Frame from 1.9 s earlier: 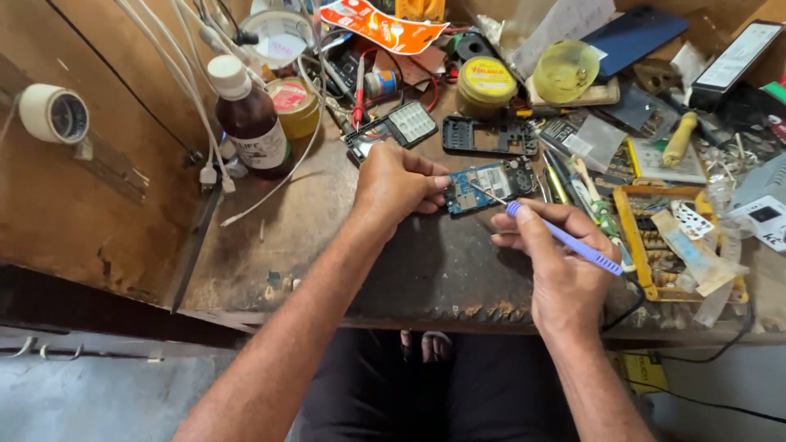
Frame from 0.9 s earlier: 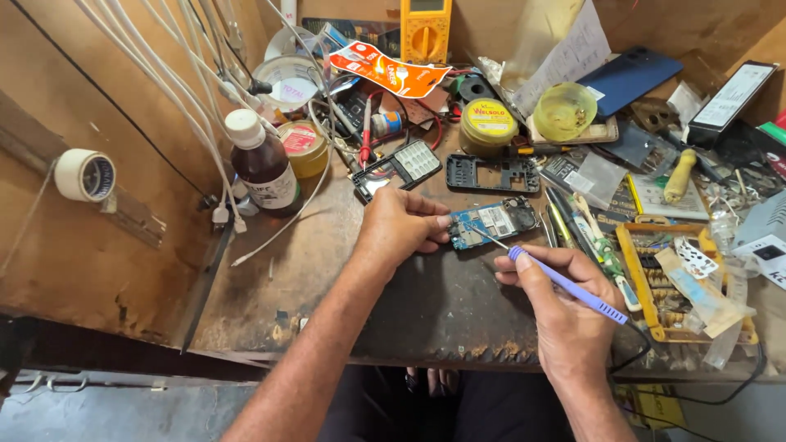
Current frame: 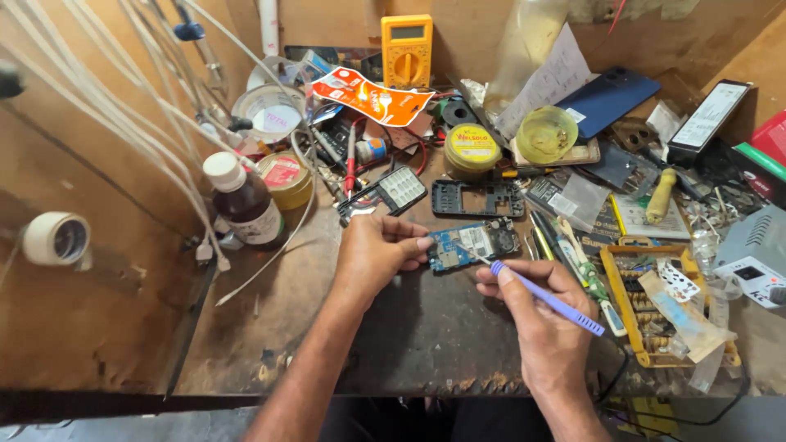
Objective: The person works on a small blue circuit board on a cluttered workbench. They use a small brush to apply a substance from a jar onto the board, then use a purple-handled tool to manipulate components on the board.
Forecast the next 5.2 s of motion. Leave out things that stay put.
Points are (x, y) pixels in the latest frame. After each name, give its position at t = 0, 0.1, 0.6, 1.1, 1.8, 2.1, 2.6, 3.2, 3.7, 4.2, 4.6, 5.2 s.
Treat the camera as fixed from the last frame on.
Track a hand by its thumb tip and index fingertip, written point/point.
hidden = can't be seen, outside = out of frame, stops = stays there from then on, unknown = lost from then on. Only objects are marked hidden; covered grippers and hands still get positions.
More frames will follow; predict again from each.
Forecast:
blue phone circuit board: (473, 244) (475, 242) (478, 240) (480, 243) (488, 235) (490, 230) (507, 240) stops
purple-handled soldering iron: (545, 297) (547, 294) (549, 291) (550, 299) (542, 288) (535, 290) (643, 308) outside outside outside outside outside
left hand: (426, 240)/(423, 235) (427, 240)/(423, 234) (430, 240)/(430, 233) (427, 241)/(427, 233) (424, 247)/(426, 232) (421, 248)/(424, 234) (421, 237)/(411, 231) (744, 325)/(739, 249) (634, 289)/(635, 273) (514, 204)/(520, 196) (483, 197)/(490, 192) (445, 191)/(451, 182)
right hand: (508, 273)/(504, 264) (506, 273)/(504, 264) (502, 276)/(502, 263) (502, 282)/(498, 268) (485, 276)/(485, 263) (479, 280)/(481, 267) (568, 286)/(573, 271) outside outside outside outside (586, 260)/(586, 252)

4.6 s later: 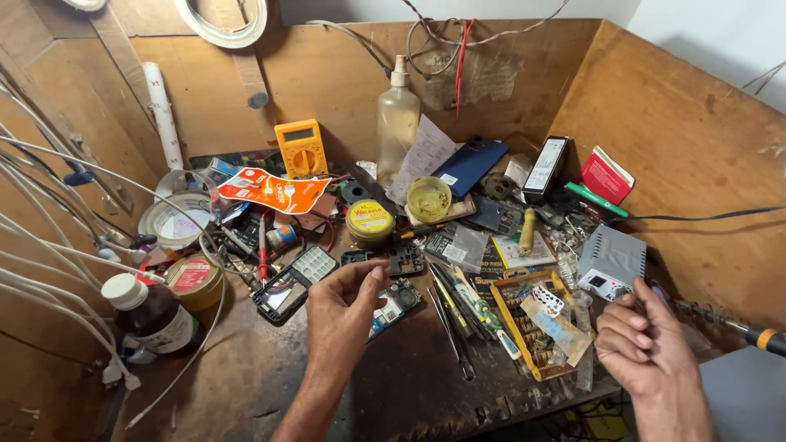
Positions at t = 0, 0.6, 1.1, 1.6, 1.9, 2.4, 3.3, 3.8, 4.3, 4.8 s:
small black and yellow brush tool: (419, 231) (419, 231) (433, 244) (448, 259) (459, 269) (484, 286) (414, 293) (395, 327) (356, 327) (340, 327)
translucent yellow-green open container: (429, 199) (429, 199) (429, 199) (429, 199) (429, 199) (444, 195) (325, 309) (305, 327) (288, 335) (284, 337)
left hand: (377, 270)/(385, 263) (345, 272)/(350, 261) (419, 248)/(418, 244) (412, 270)/(418, 251) (450, 272)/(444, 263) (455, 216)/(426, 171) (347, 328)/(299, 276) (327, 345)/(275, 296) (320, 349)/(265, 303) (310, 352)/(269, 302)
right hand: (642, 279)/(634, 303) (478, 302)/(478, 295) (463, 297)/(468, 292) (471, 285)/(474, 280) (462, 246)/(453, 257) (479, 292)/(471, 301) (408, 321)/(403, 308) (357, 351)/(358, 328) (318, 345)/(323, 323) (295, 343)/(298, 326)

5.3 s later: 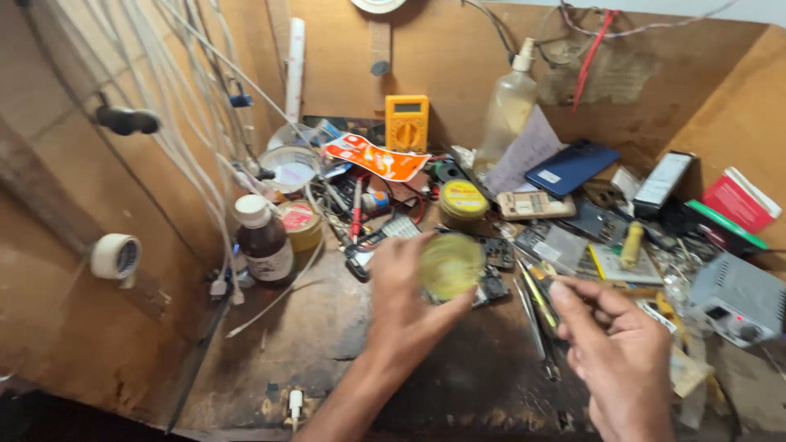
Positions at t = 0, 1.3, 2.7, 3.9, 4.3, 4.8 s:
small black and yellow brush tool: (549, 282) (584, 296) (530, 187) (590, 209) (566, 202) (462, 258)
translucent yellow-green open container: (451, 266) (555, 247) stops
round yellow Welsolo tin: (463, 198) (458, 199) (520, 201) (508, 212) stops
amber flux paste jar: (462, 217) (458, 218) (416, 261) (423, 259) (418, 257) (416, 259)
jar lid with blue and orange label: hidden hidden (416, 249) (573, 223) (560, 233) (560, 233)
left hand: (470, 291)/(432, 234) (473, 221)/(441, 174) (449, 278)/(408, 223) (452, 281)/(412, 224) (447, 281)/(407, 224) (445, 279)/(403, 228)
right hand: (558, 293)/(555, 282) (608, 309)/(586, 293) (495, 227)/(544, 191) (553, 240)/(592, 230) (540, 216)/(556, 213) (443, 258)/(444, 244)

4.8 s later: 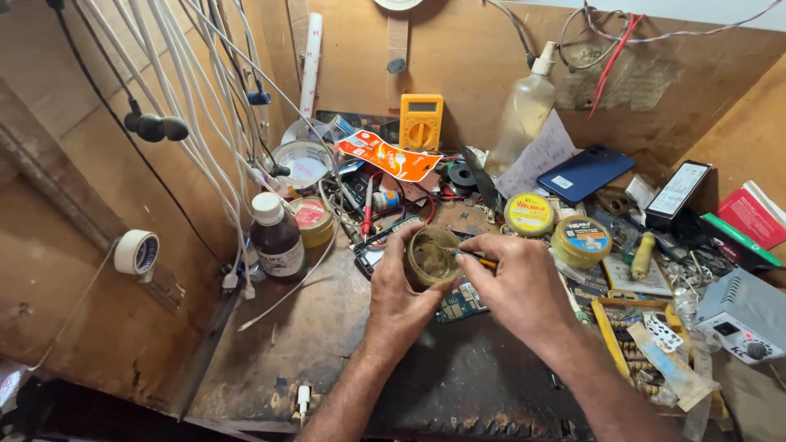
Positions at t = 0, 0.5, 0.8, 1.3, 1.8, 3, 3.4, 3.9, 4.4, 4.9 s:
small black and yellow brush tool: (480, 258) (472, 258) (474, 260) (460, 260) (454, 267) (501, 271) (491, 279) (480, 282) (499, 287) (509, 293)
left hand: (462, 279)/(421, 225) (456, 278)/(419, 225) (458, 278)/(421, 229) (454, 276)/(421, 229) (452, 275)/(422, 227) (460, 280)/(425, 226) (459, 283)/(440, 231) (454, 281)/(430, 227) stops
right hand: (461, 257)/(462, 243) (456, 260)/(455, 247) (457, 261)/(454, 250) (445, 258)/(442, 245) (442, 271)/(436, 260) (515, 272)/(502, 268) (475, 281)/(473, 269) (461, 281)/(460, 273) (489, 285)/(483, 279) (498, 300)/(499, 281)

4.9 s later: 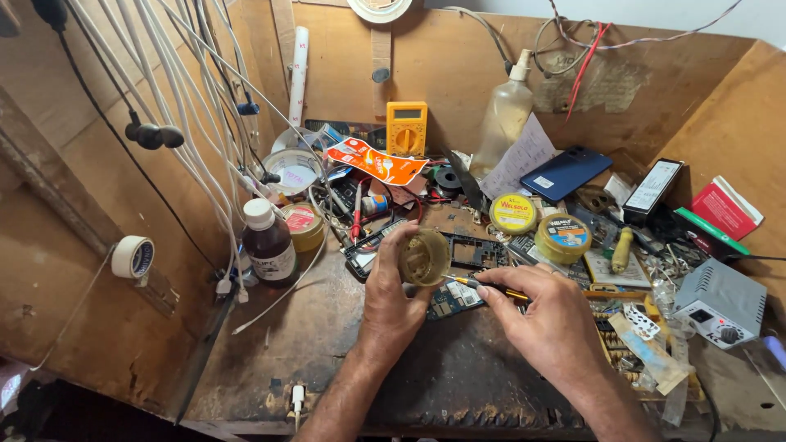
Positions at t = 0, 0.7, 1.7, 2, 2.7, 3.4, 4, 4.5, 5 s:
blue phone circuit board: (457, 298) (457, 298) (474, 292) (486, 291) (455, 320) (438, 341) (432, 347) (433, 347) (431, 321)
small black and yellow brush tool: (494, 287) (501, 287) (507, 303) (524, 302) (533, 309) (507, 324) (498, 325) (492, 324) (482, 296)
amber flux paste jar: (424, 257) (404, 263) (333, 284) stops
left hand: (439, 280)/(414, 226) (423, 280)/(383, 235) (453, 313)/(417, 285) (456, 305)/(434, 283) (435, 288)/(430, 273) (441, 312)/(442, 299) (440, 317)/(442, 300) (441, 315)/(442, 299) (441, 291)/(443, 278)
right hand: (483, 294)/(484, 276) (511, 293)/(503, 283) (518, 317)/(512, 304) (536, 314)/(529, 303) (540, 320)/(535, 303) (504, 329)/(505, 313) (497, 333)/(498, 317) (492, 329)/(496, 319) (492, 293)/(501, 309)

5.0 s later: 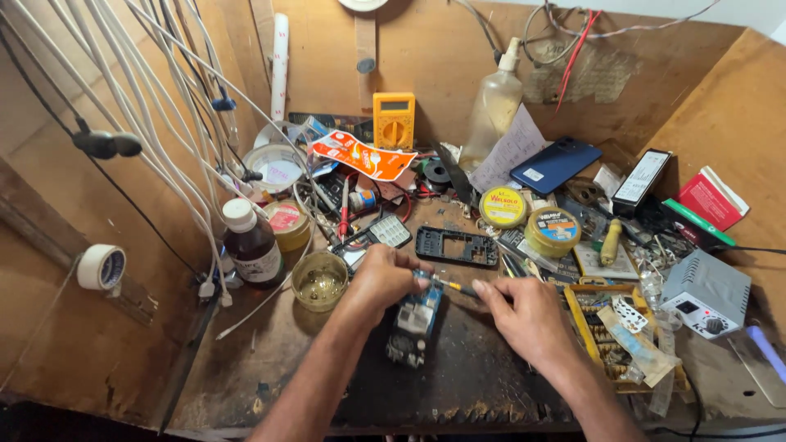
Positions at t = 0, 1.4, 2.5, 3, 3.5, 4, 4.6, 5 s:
blue phone circuit board: (415, 319) (411, 281) stops
small black and yellow brush tool: (469, 290) (463, 257) (462, 258) (470, 253) (460, 254) stops
left hand: (427, 285)/(430, 272) (422, 250)/(420, 241) stops
right hand: (478, 286)/(488, 302) (470, 261)/(472, 253) (468, 261)/(473, 259) (472, 261)/(478, 250) (466, 264)/(470, 250) (468, 265)/(469, 251) stops

